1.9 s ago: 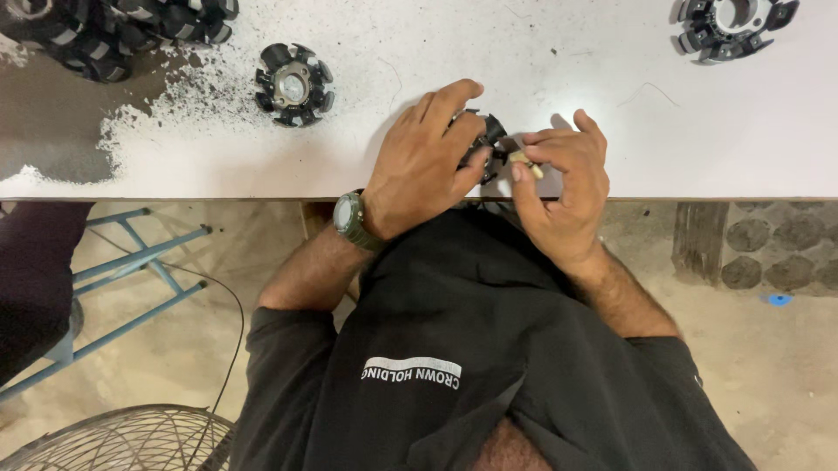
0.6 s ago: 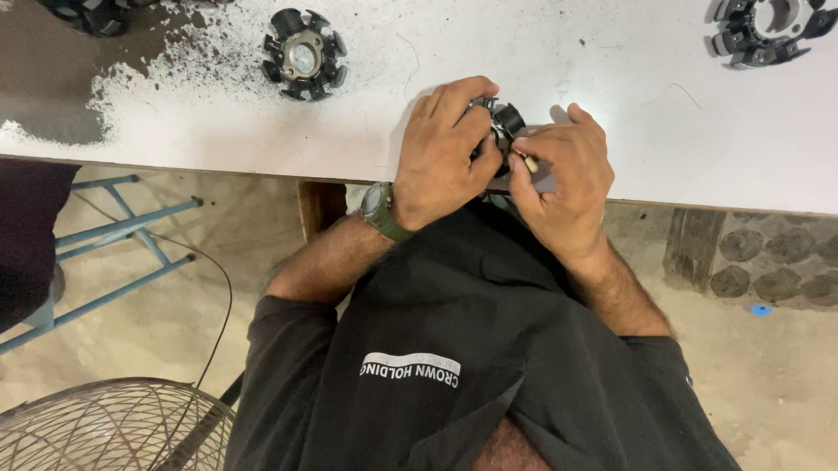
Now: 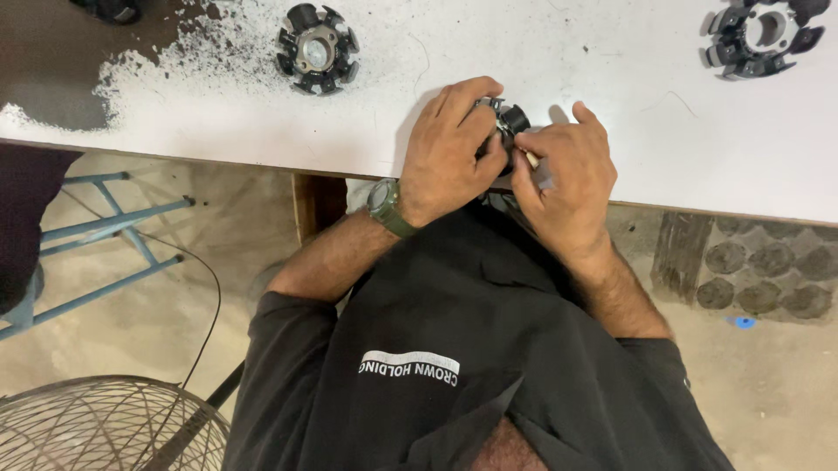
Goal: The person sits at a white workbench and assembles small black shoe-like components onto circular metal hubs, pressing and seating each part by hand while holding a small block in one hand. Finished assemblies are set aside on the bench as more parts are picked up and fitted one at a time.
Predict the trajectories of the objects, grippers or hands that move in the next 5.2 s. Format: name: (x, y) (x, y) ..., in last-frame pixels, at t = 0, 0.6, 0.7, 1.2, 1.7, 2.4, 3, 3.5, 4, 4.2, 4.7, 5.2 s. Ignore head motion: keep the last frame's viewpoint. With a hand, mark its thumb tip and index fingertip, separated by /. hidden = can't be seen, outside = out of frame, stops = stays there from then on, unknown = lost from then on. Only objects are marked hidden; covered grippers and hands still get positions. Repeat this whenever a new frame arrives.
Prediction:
small blade with cream tape grip: (528, 154) (541, 149) (542, 149) (541, 150) (531, 161) (522, 165) (566, 158) (513, 146) (494, 145) (492, 143) (495, 144) (488, 143)
black stator with metal hub: (495, 135) (494, 136) (494, 136) (502, 142) (506, 147) (507, 150) (686, 78) stops
black stator with metal hub: (316, 51) (316, 51) (316, 51) (316, 51) (316, 51) (316, 51) (425, 106) (460, 128) stops
left hand: (491, 134)/(487, 127) (489, 127)/(489, 104) (488, 127)/(490, 100) (494, 142)/(508, 121) (485, 146)/(491, 127) (480, 157)/(485, 142) (444, 141)/(438, 33) (471, 142)/(462, 119) (457, 135)/(457, 123) (466, 133)/(459, 124) (459, 129)/(452, 126) (458, 128)/(448, 124)
right hand: (523, 152)/(527, 144) (531, 143)/(542, 138) (533, 143)/(542, 137) (532, 148)/(540, 142) (522, 155)/(529, 151) (515, 157)/(516, 152) (564, 161)/(583, 161) (509, 150)/(524, 141) (489, 142)/(492, 129) (487, 141)/(491, 130) (488, 142)/(491, 130) (484, 139)/(483, 128)

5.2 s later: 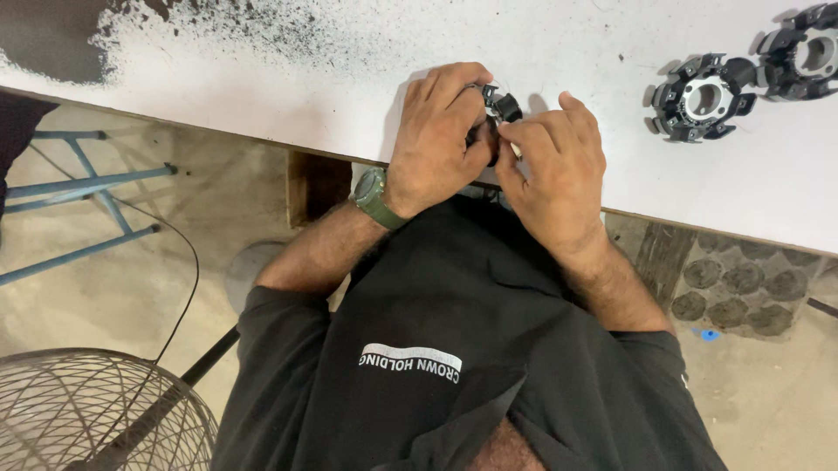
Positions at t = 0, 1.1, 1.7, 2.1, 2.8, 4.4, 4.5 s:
small blade with cream tape grip: (512, 145) (548, 131) (536, 151) (532, 151) hidden (804, 203) (826, 201)
black stator with metal hub: (486, 122) (501, 119) (513, 135) (512, 134) (514, 135) outside outside
left hand: (482, 127)/(474, 123) (492, 108)/(497, 94) (495, 125)/(499, 109) (484, 131)/(490, 117) (484, 136)/(488, 125) outside (792, 111)/outside
right hand: (508, 141)/(510, 131) (535, 130)/(544, 117) (525, 147)/(534, 140) (524, 145)/(531, 139) (519, 141)/(523, 135) (800, 223)/(820, 227) (826, 221)/(837, 222)

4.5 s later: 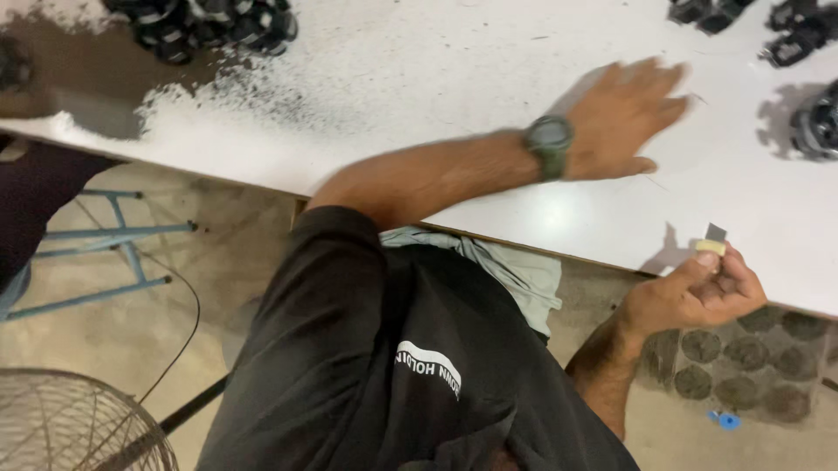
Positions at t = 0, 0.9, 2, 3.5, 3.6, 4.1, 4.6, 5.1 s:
small blade with cream tape grip: (711, 242) (644, 183) (558, 227) (469, 216) stops
black stator with metal hub: hidden outside (438, 191) (444, 197) (445, 198) (446, 200) (448, 197) (438, 200)
left hand: (663, 164)/(711, 89) outside (472, 225)/(452, 128) (446, 200)/(440, 193) (443, 201)/(435, 196) (442, 201)/(435, 198) (445, 202)/(438, 196) (427, 184)/(417, 176)
right hand: (713, 260)/(726, 262) (653, 199)/(668, 198) (554, 236)/(571, 227) (462, 213)/(468, 204) (464, 213)/(468, 202) (461, 214)/(466, 207) (460, 215)/(466, 208) (470, 216)/(475, 208)

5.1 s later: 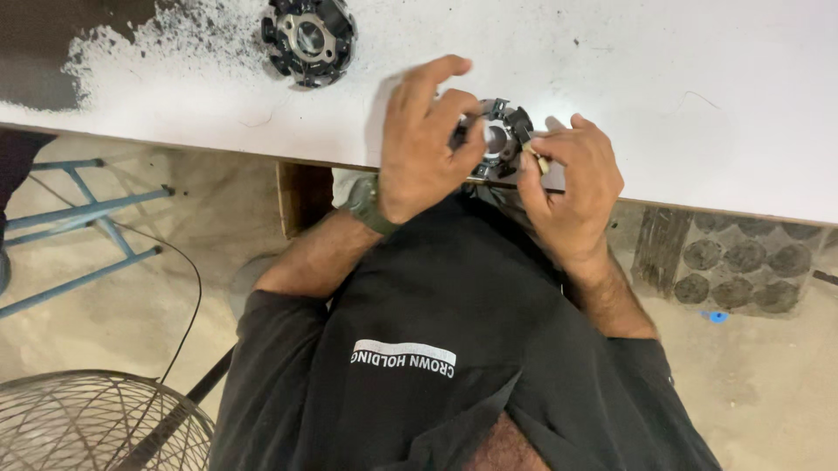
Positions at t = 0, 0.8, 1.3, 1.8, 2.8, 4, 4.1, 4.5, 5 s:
black stator with metal hub: (494, 139) (493, 143) (493, 144) (501, 152) (508, 148) (710, 75) stops
black stator with metal hub: (309, 38) (309, 38) (309, 38) (309, 38) (309, 38) (495, 138) (495, 141) stops
left hand: (478, 121)/(468, 113) (487, 133)/(490, 115) (486, 147)/(495, 130) (488, 140)/(493, 123) (481, 142)/(478, 129) (496, 154)/(490, 136) (493, 156)/(486, 140) (489, 149)/(491, 136) (495, 146)/(488, 141)
right hand: (529, 154)/(539, 145) (527, 146)/(539, 138) (527, 140)/(539, 132) (514, 157)/(523, 151) (523, 155)/(530, 149) (523, 161)/(542, 154) (517, 161)/(533, 153) stops

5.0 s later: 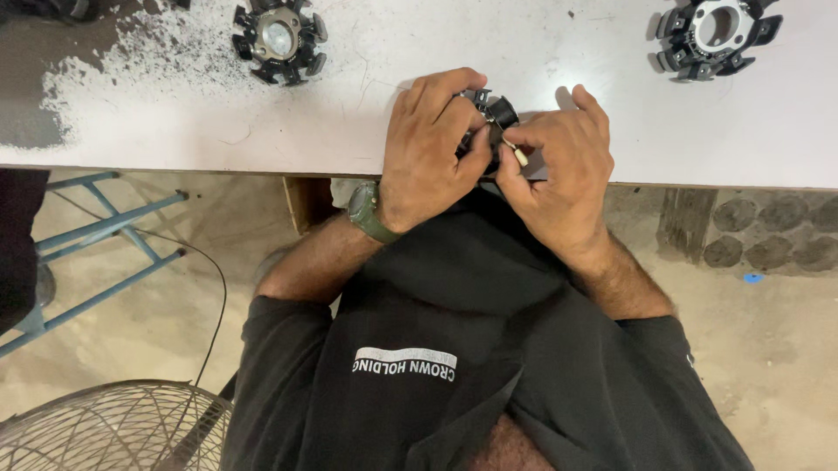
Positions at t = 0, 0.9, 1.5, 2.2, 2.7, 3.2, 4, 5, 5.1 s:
small blade with cream tape grip: (516, 152) (528, 146) (522, 142) (513, 153) (510, 153) (508, 156) (657, 102) (529, 140) (501, 131)
black stator with metal hub: (483, 130) (480, 129) (478, 131) (483, 138) (484, 138) (485, 139) (632, 100) (654, 88) (654, 88)
black stator with metal hub: (279, 38) (279, 38) (279, 38) (279, 38) (279, 38) (279, 38) (279, 44) (457, 116) (458, 116)
left hand: (481, 130)/(472, 127) (474, 126)/(467, 102) (463, 136)/(467, 118) (467, 127)/(465, 116) (462, 132)/(458, 120) (460, 135)/(454, 125) (330, 56)/(216, 10) (468, 131)/(457, 120) (461, 130)/(452, 120)
right hand: (506, 146)/(515, 137) (521, 140)/(531, 132) (512, 131)/(519, 126) (502, 143)/(512, 140) (502, 145)/(509, 140) (497, 145)/(503, 143) (652, 114)/(661, 105) (530, 151)/(544, 140) (500, 140)/(507, 128)

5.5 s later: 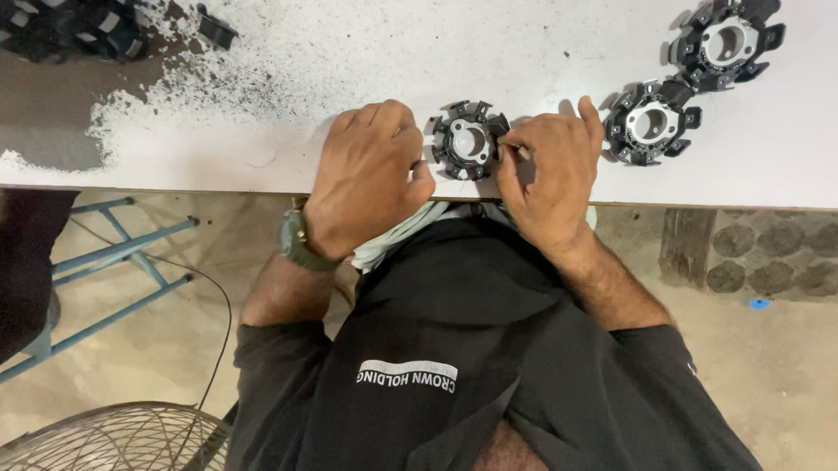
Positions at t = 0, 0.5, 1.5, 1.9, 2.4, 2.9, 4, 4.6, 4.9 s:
left hand: (421, 169)/(413, 154) (483, 152)/(481, 128) (482, 157)/(475, 146) (482, 142)/(473, 135) (474, 150)/(467, 136) (479, 148)/(473, 136) stops

